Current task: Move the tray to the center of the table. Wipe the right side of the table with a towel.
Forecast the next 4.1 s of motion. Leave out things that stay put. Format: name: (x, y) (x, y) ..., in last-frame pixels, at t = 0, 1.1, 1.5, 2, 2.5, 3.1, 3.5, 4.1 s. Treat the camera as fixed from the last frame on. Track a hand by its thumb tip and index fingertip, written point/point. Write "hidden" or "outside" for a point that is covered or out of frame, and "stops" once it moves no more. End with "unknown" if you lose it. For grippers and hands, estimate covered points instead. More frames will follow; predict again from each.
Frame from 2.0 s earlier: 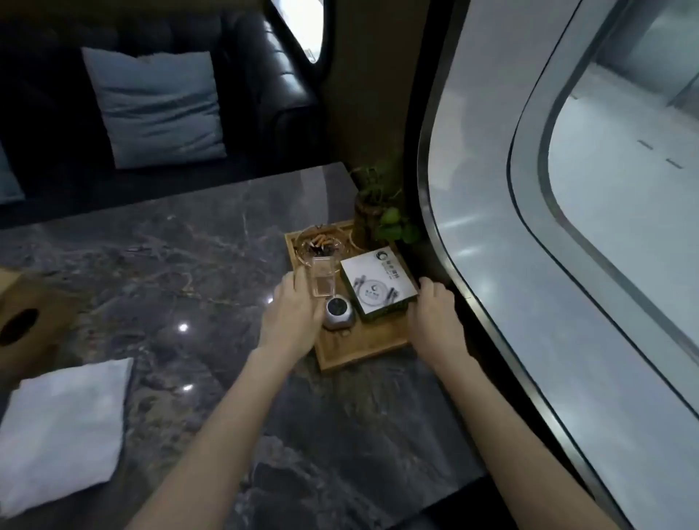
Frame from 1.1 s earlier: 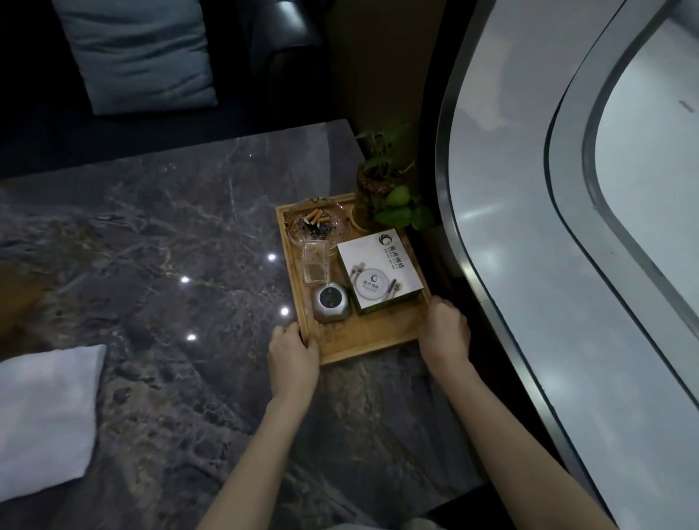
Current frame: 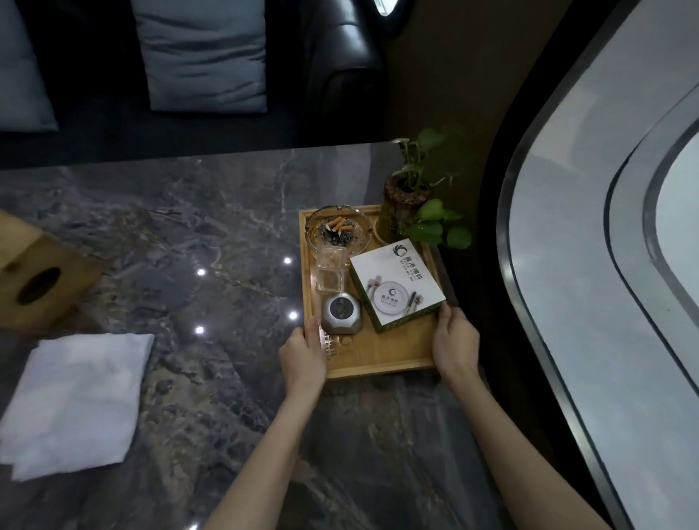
wooden tray with plant and small items: (369, 290) (224, 346) (221, 349) (225, 349) stops
white towel: (76, 402) (76, 402) (76, 402) (76, 402) (76, 402) (84, 398) (95, 400) (102, 396)
left hand: (310, 313)/(321, 337) (144, 386)/(164, 406) (147, 391)/(158, 424) (145, 397)/(152, 403) (145, 393)/(144, 415) (52, 414)/outside (63, 431)/(3, 429) (2, 404)/(69, 378)
right hand: (449, 303)/(439, 312) (309, 351)/(302, 365) (304, 356)/(299, 367) (297, 357)/(309, 369) (299, 347)/(305, 369) (47, 366)/(59, 336) (96, 381)/(97, 341) (22, 393)/(2, 370)

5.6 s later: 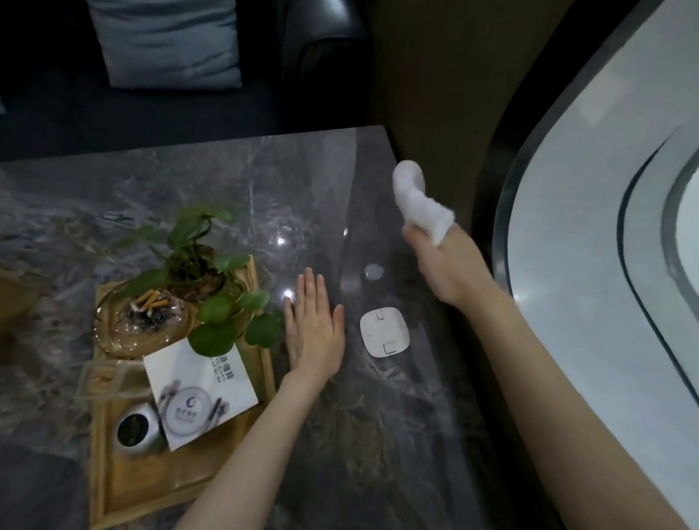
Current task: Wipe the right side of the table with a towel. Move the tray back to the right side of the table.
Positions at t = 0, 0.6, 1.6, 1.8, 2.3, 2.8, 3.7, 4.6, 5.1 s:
white towel: (421, 205) (377, 268) (373, 262) (388, 239) (354, 242) (392, 302) (111, 516) (49, 432) (41, 430)
left hand: (337, 301)/(315, 272) (337, 308)/(304, 281) (344, 299)/(305, 282) (342, 300)/(305, 282) (343, 300)/(303, 281) (348, 296)/(330, 277) outside outside outside/(9, 483)
right hand: (409, 219)/(412, 205) (330, 273)/(357, 235) (348, 277)/(337, 249) (360, 241)/(356, 217) (327, 249)/(317, 235) (384, 275)/(377, 288) (171, 412)/(88, 443) (20, 470)/(49, 408) outside/(69, 496)

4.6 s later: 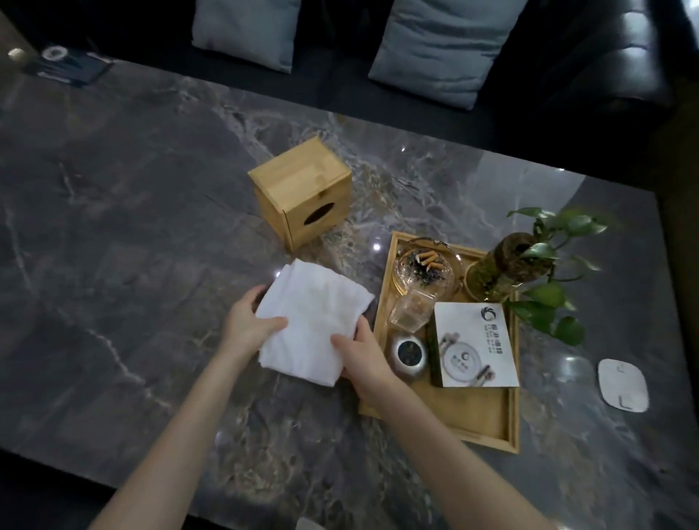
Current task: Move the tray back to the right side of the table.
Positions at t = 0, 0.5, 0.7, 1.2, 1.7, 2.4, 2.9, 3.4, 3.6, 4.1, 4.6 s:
wooden tray with plant and small items: (448, 339) (448, 339) (448, 339) (448, 339) (446, 339) (448, 340) (484, 331) (609, 357) (633, 377) (632, 395) (625, 404)
left hand: (287, 318)/(267, 285) (306, 364)/(295, 344) (311, 363)/(300, 333) (383, 374)/(367, 364) (372, 379)/(358, 376) (379, 341)/(372, 363) (425, 334)/(410, 357) (544, 354)/(529, 385) (563, 374)/(552, 406) (569, 396)/(575, 435) (568, 407)/(535, 421)
right hand: (330, 340)/(341, 305) (316, 396)/(330, 377) (321, 390)/(327, 351) (515, 422)/(532, 403) (516, 429)/(515, 428) (533, 385)/(512, 391) (571, 369)/(554, 380) outside/(691, 422) outside outside/(697, 455) outside

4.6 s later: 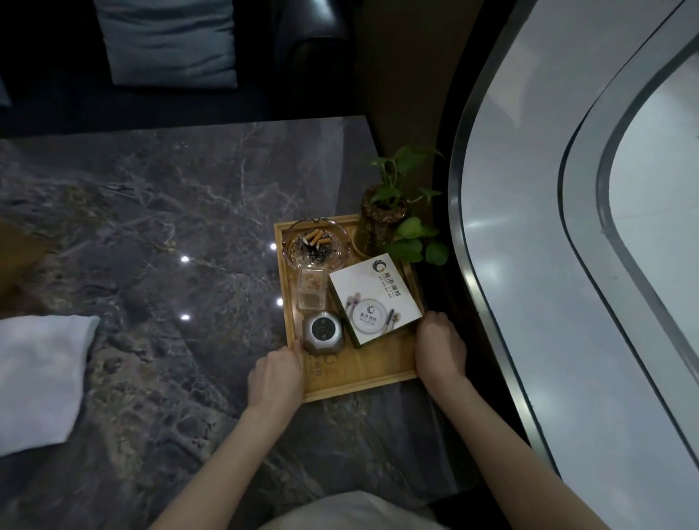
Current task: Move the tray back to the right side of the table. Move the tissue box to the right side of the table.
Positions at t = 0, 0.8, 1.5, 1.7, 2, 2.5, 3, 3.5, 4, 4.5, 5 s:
wooden tray with plant and small items: (349, 306) (353, 306) (356, 294) (356, 282) (360, 267) (360, 251) (358, 244) stops
left hand: (296, 334)/(291, 358) (306, 382)/(289, 361) (332, 381)/(304, 345) (335, 367)/(307, 332) (343, 351)/(313, 314) (343, 331)/(316, 293) (341, 320)/(316, 285) (314, 308)/(310, 287) (86, 289)/(107, 290) outside outside
right hand: (440, 328)/(429, 322) (407, 369)/(424, 342) (394, 384)/(422, 340) (394, 368)/(422, 326) (395, 345)/(424, 308) (393, 318)/(423, 287) (391, 312)/(420, 282) (361, 323)/(391, 304) (128, 269)/(153, 281) outside outside

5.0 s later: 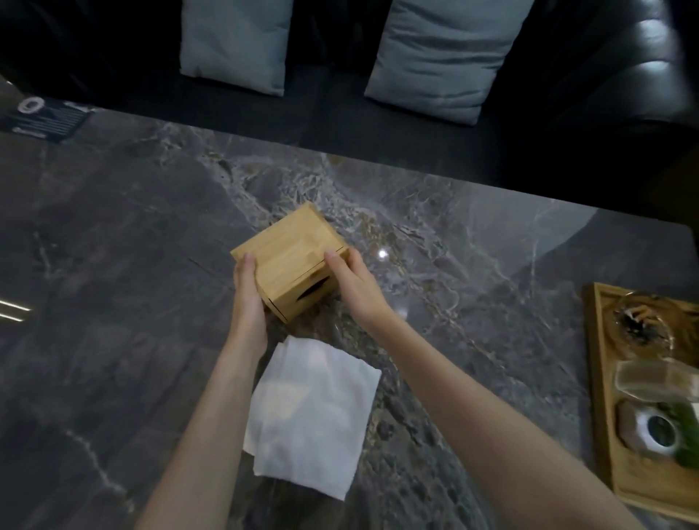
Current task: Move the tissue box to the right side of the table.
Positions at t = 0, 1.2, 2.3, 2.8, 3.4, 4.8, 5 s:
wooden tissue box: (293, 262) (559, 340) outside outside outside outside outside
left hand: (248, 250)/(257, 255) (677, 460)/(619, 400) outside outside outside outside outside
right hand: (328, 246)/(332, 242) outside outside outside outside outside outside

